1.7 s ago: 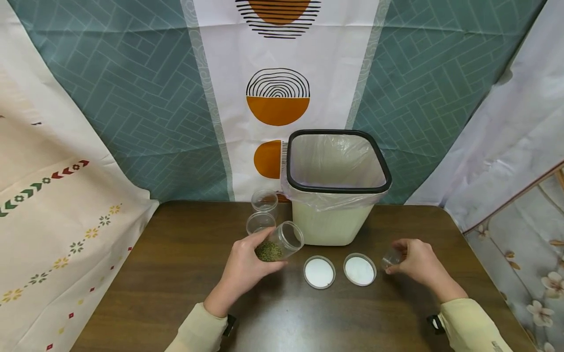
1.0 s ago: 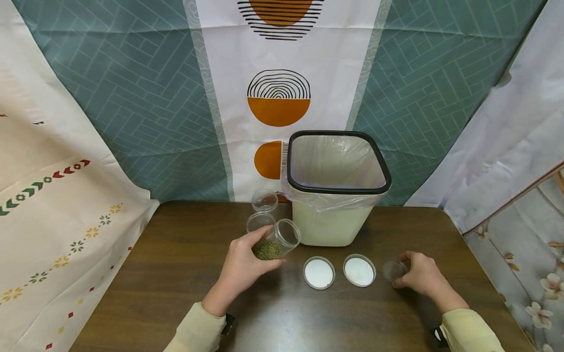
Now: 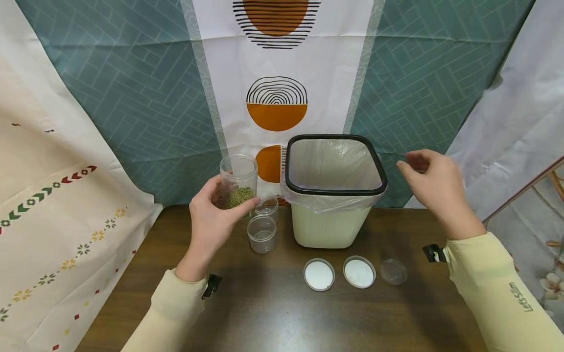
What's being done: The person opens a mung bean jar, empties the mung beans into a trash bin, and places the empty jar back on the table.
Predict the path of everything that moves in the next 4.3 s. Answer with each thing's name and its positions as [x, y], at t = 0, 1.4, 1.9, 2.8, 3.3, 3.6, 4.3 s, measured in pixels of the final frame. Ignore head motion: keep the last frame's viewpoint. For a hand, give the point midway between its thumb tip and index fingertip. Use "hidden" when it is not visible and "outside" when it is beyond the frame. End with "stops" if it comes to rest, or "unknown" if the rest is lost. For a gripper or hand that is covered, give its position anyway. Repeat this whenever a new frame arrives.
clear plastic mung bean jar: [238, 183] [259, 143] [278, 136] [285, 134] stops
left hand: [243, 189] [255, 147] [271, 134] [278, 131] [280, 127] stops
right hand: [401, 159] [379, 172] [380, 171] [381, 166] stops

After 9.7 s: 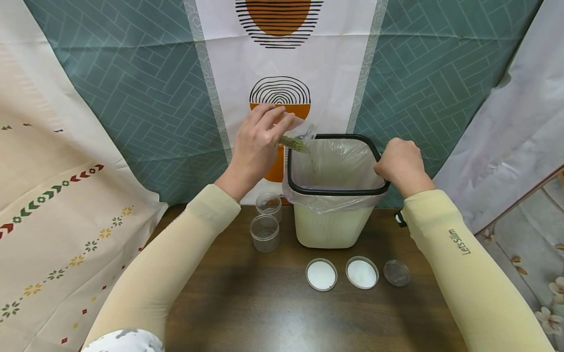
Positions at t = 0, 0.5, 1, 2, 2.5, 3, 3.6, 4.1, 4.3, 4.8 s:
clear plastic mung bean jar: [290, 132] [290, 131] [290, 130] [291, 129] [293, 131] [294, 130] [296, 139] [301, 142] [300, 145] [291, 143]
left hand: [284, 117] [283, 117] [283, 116] [286, 114] [289, 116] [288, 118] [291, 123] [294, 129] [295, 131] [282, 143]

